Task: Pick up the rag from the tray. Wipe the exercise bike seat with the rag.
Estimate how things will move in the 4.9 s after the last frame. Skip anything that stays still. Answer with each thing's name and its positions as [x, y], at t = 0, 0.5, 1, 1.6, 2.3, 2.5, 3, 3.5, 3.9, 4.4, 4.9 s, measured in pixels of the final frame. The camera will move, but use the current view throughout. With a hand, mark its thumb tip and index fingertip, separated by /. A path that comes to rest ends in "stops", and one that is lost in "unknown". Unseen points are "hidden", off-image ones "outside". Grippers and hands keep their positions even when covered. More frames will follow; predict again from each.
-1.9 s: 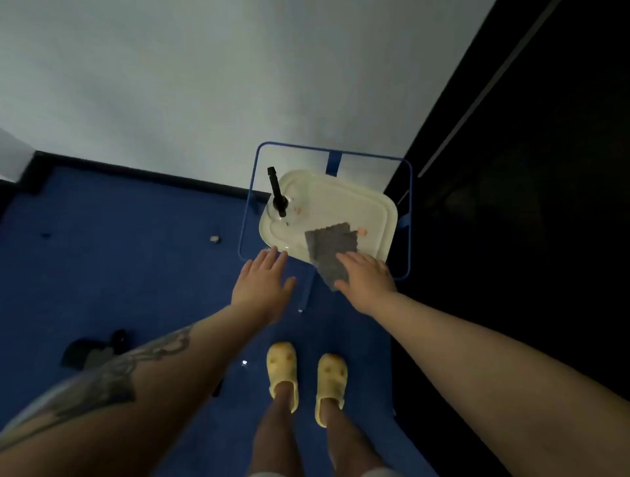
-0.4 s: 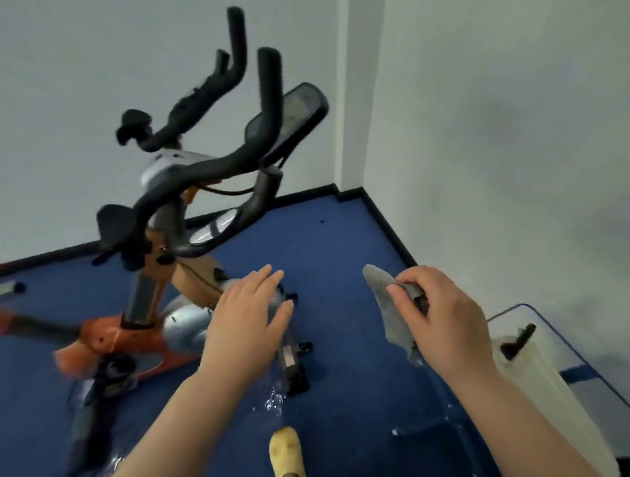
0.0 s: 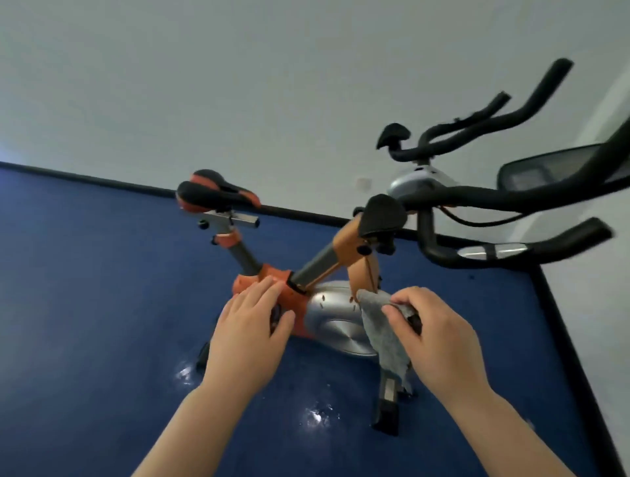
gray cloth rag: [384, 334] [147, 306] [179, 237] [212, 164] [235, 189] [232, 191] [213, 180] [196, 173] [195, 175] [206, 179] [222, 187]
left hand: [292, 310]/[286, 276] [85, 296]/[86, 268] [126, 233]/[123, 216] [175, 190]/[173, 179] [190, 196]/[177, 178] [191, 199]/[178, 179] [181, 200]/[170, 181] [173, 203]/[168, 190] [167, 197]/[168, 184] [178, 183]/[174, 179] [196, 177]/[191, 173]
right hand: [387, 310]/[390, 309] [150, 281]/[155, 279] [179, 220]/[183, 221] [214, 166]/[217, 164] [223, 207]/[216, 193] [228, 211]/[217, 197] [200, 198]/[197, 188] [178, 191]/[174, 182] [174, 193]/[174, 184] [191, 202]/[186, 186] [215, 190]/[222, 179]

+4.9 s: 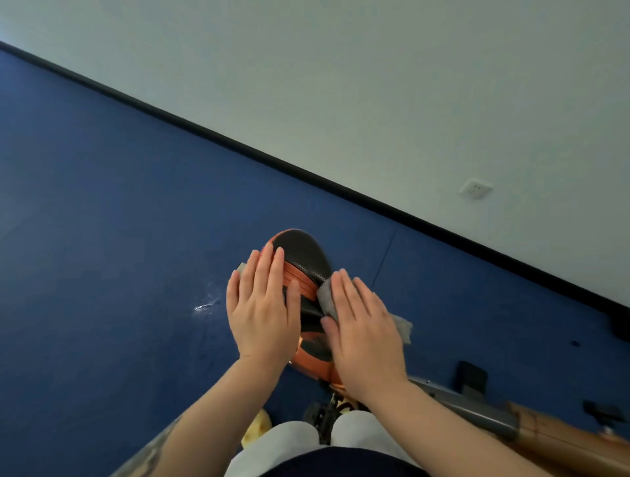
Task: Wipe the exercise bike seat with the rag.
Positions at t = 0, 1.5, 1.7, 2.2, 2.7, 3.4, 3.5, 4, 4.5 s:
gray cloth rag: [340, 305] [310, 269] [284, 246] [274, 249] [290, 257] [260, 247] [271, 247] [298, 252] [308, 245]
left hand: [288, 278]/[275, 249] [264, 269]/[263, 246] [263, 268]/[262, 246] [263, 269]/[263, 247] [261, 268]/[262, 247] [262, 274]/[265, 267] [263, 274]/[266, 269] [270, 273]/[280, 256] [292, 251]/[302, 229]
right hand: [325, 314]/[338, 274] [311, 278]/[311, 236] [288, 245]/[283, 218] [280, 252]/[270, 226] [293, 271]/[282, 237] [252, 229]/[254, 253] [268, 235]/[261, 249] [297, 257]/[300, 227] [307, 241]/[313, 226]

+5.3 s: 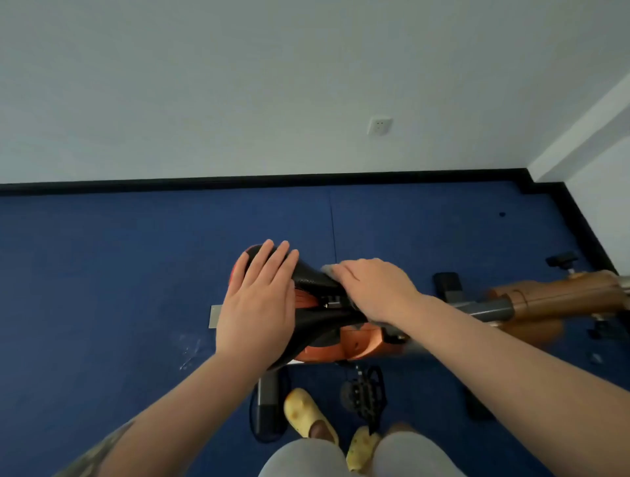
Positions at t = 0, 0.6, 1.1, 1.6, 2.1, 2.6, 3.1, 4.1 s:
gray cloth rag: [332, 272] [327, 279] [352, 287] [383, 298] [377, 304] [311, 325] [314, 323] [284, 319]
left hand: [288, 280]/[289, 253] [286, 277]/[291, 254] [281, 273]/[292, 252] [281, 275]/[294, 252] [289, 273]/[309, 261] [288, 272]/[309, 260] [283, 269]/[308, 260] [289, 273]/[311, 269]
right hand: [345, 264]/[328, 259] [335, 278]/[335, 277] [363, 289]/[354, 283] [406, 263]/[389, 272] [388, 292]/[413, 304] [298, 312]/[338, 315] [312, 311]/[347, 315] [290, 325]/[326, 314]

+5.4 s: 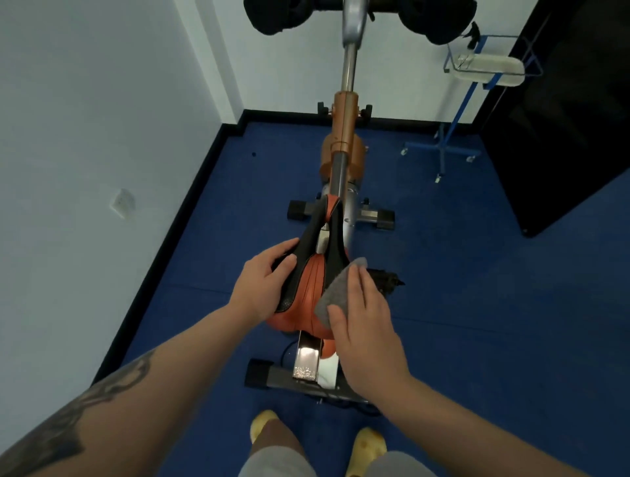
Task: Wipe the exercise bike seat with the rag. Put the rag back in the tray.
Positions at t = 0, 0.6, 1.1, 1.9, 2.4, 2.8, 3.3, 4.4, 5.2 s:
gray cloth rag: [339, 292] [358, 292] [356, 310] [319, 319] [350, 305] [346, 306] [312, 315] [488, 355] outside
left hand: [295, 256]/[301, 242] [296, 254]/[303, 235] [312, 259]/[337, 244] [311, 258]/[338, 248] [310, 257]/[337, 248] [310, 258]/[336, 248] [310, 258]/[336, 248] [386, 252]/[414, 236] [616, 254]/[627, 240]
right hand: [334, 303]/[355, 260] [365, 279]/[346, 288] [357, 317]/[386, 324] [317, 306]/[348, 333] [347, 289]/[394, 317] [351, 305]/[389, 322] [321, 308]/[357, 340] [505, 299]/[501, 296] outside

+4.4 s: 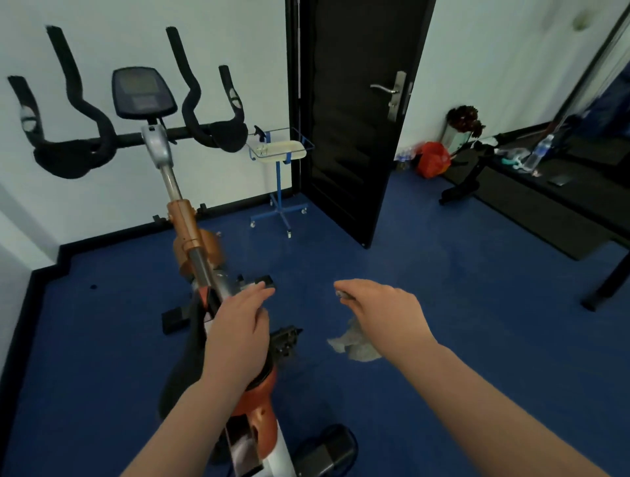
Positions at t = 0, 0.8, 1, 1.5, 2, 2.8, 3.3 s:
gray cloth rag: [354, 336] [463, 265] [444, 232] [422, 175] [398, 132] [334, 112] [318, 107]
left hand: [261, 307]/[275, 286] [384, 241]/[385, 231] [383, 218]/[382, 210] [382, 164]/[377, 159] [359, 121]/[353, 118] [305, 104]/[301, 102] [291, 102]/[289, 102]
right hand: [343, 295]/[342, 295] [446, 237]/[444, 224] [429, 214]/[426, 204] [411, 156]/[404, 152] [387, 115]/[383, 116] [325, 100]/[324, 101] [310, 98]/[309, 99]

